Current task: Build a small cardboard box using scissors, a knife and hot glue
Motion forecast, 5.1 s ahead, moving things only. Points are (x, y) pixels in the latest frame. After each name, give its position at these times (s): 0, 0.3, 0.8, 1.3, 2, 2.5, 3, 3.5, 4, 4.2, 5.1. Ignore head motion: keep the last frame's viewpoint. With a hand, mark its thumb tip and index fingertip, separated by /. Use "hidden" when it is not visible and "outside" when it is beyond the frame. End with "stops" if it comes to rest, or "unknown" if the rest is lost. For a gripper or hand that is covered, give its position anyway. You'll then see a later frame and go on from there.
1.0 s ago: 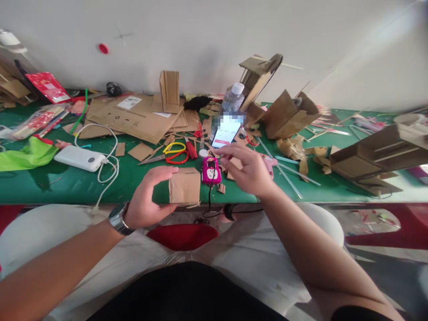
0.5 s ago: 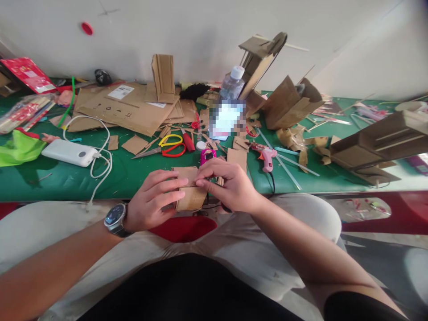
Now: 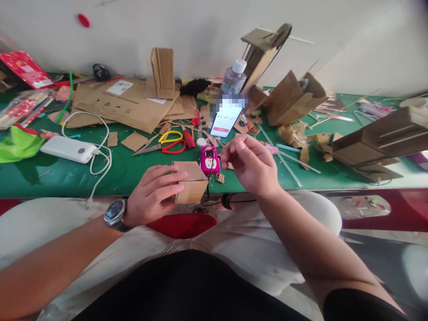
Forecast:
small cardboard box: (190, 184) (183, 183) (178, 188) (177, 188) (176, 189) (175, 186) (173, 180) (170, 176) (168, 170) (171, 174) (179, 198)
left hand: (175, 193)/(183, 189) (178, 196)/(175, 170) (181, 204)/(175, 171) (180, 204)/(174, 170) (182, 204)/(176, 172) (181, 201)/(174, 170) (178, 199)/(164, 161) (177, 193)/(160, 157) (171, 187)/(153, 151) (176, 192)/(159, 156) (182, 220)/(175, 169)
right hand: (236, 141)/(232, 155) (230, 149)/(231, 169) (194, 195)/(183, 195) (195, 196)/(189, 196) (200, 192)/(200, 198) (231, 158)/(236, 172) (212, 173)/(211, 181) (206, 184)/(205, 183) (199, 191)/(198, 192) (198, 185)/(196, 186) (197, 174)/(196, 176)

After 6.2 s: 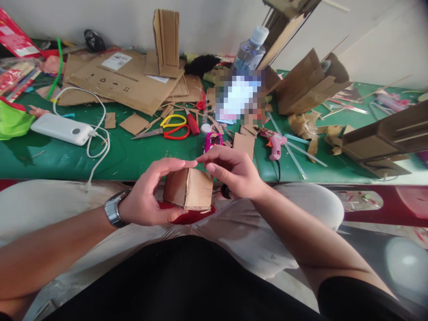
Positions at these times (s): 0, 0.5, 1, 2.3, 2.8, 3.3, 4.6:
small cardboard box: (188, 189) (190, 190) (188, 187) (188, 179) (186, 184) (186, 184) (199, 207)
left hand: (186, 216)/(184, 164) (184, 213)/(188, 166) (185, 209)/(186, 163) (187, 201)/(184, 157) (192, 202)/(190, 164) (189, 200)/(192, 168) (199, 226)/(209, 232)
right hand: (203, 166)/(197, 164) (206, 164)/(208, 169) (206, 169)/(204, 165) (203, 171)/(203, 173) (189, 196)/(187, 193) (205, 172)/(205, 179) (189, 219)/(176, 201)

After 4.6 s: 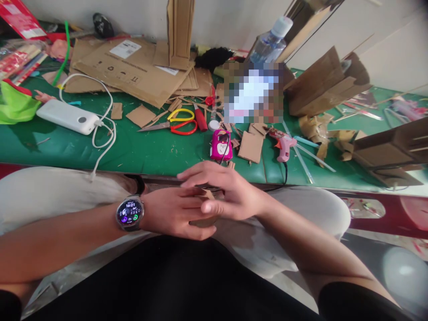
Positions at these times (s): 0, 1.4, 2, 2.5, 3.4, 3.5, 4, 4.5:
small cardboard box: (204, 205) (195, 171) (198, 162) (187, 165) (193, 164) (194, 164) (196, 157) (189, 146)
left hand: (203, 224)/(214, 230) (179, 153)/(193, 150) (180, 171)/(191, 142) (163, 144)/(193, 151) (188, 183)/(189, 145) (189, 183)/(191, 145) (190, 169)/(182, 137) (175, 146)/(178, 128)
right hand: (197, 217)/(184, 198) (195, 217)/(200, 136) (198, 198)/(211, 131) (195, 188)/(206, 135) (198, 189)/(207, 140) (199, 188)/(209, 139) (193, 181)/(212, 140) (198, 171)/(199, 146)

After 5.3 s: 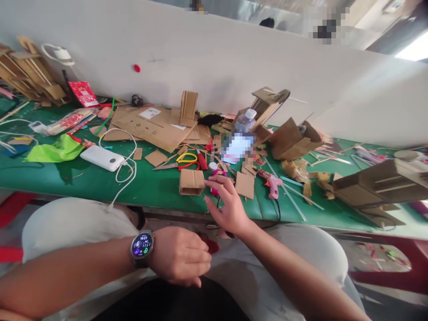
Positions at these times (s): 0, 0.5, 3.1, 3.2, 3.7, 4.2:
wrapped pair of chopsticks: hidden hidden (405, 119) (422, 116) (188, 123) (199, 137)
clear and red chopstick wrapper: hidden hidden (410, 119) (426, 117) (208, 129) (238, 255)
left hand: (204, 290)/(207, 269) (198, 292)/(216, 282) (179, 198)/(183, 182) (180, 197)/(182, 180) (190, 129)/(193, 121) (197, 138)/(198, 143)
right hand: (206, 198)/(200, 183) (184, 249)/(182, 245) (392, 119)/(384, 117) (419, 117)/(422, 112) (214, 122)/(206, 120) (231, 245)/(226, 252)

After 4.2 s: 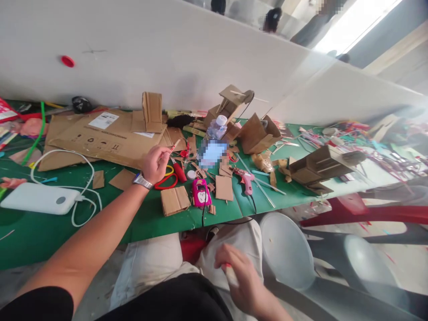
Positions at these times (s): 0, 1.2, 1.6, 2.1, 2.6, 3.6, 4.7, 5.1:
small cardboard box: (175, 201) (175, 201) (175, 201) (175, 201) (174, 200) (184, 153) stops
wrapped pair of chopsticks: (171, 150) (168, 156) (167, 155) (170, 154) (163, 164) stops
clear and red chopstick wrapper: (229, 272) hidden (256, 235) (316, 222) (292, 210) (233, 184) (199, 196) (244, 167)
wooden chopstick: hidden hidden hidden hidden hidden hidden (187, 188) (184, 168)
wooden chopstick: hidden hidden hidden hidden hidden hidden (188, 189) (184, 169)
left hand: (168, 153)/(171, 155) (167, 160)/(168, 161) (170, 157)/(169, 161) (174, 156)/(175, 160) (177, 212)/(179, 180) (187, 165)/(182, 148) (188, 183)/(201, 193) (160, 153)/(173, 167)
right hand: (221, 265)/(217, 272) (237, 222)/(239, 218) (256, 236)/(254, 241) (315, 230)/(315, 237) unknown

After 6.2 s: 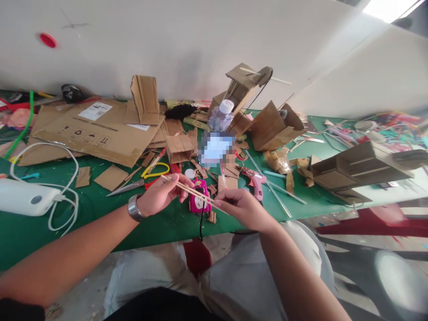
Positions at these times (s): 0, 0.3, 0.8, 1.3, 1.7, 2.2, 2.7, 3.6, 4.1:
wooden chopstick: (194, 193) (194, 208) (195, 263) (175, 271) (189, 263) (169, 222) (146, 192) (159, 216) (167, 220)
wooden chopstick: (197, 193) (253, 175) (238, 175) stops
red utility knife: (175, 169) (175, 169) (175, 169) (192, 168) (208, 167) (233, 164) (225, 196) (205, 219) (205, 224)
left hand: (179, 173)/(190, 187) (174, 169)/(181, 193) (179, 200)/(173, 244) (147, 253)/(158, 283) (143, 263)/(156, 275) (158, 222)/(159, 231) (151, 190)/(160, 196) (163, 181)/(155, 210) (179, 203)/(174, 219)
right hand: (212, 201)/(216, 209) (251, 176)/(254, 183) (242, 175)/(242, 172) (170, 174)/(172, 171) (178, 169)/(175, 162) (233, 166)/(223, 149) (214, 207)/(208, 183) (201, 225)/(187, 207) (197, 227)/(181, 211)

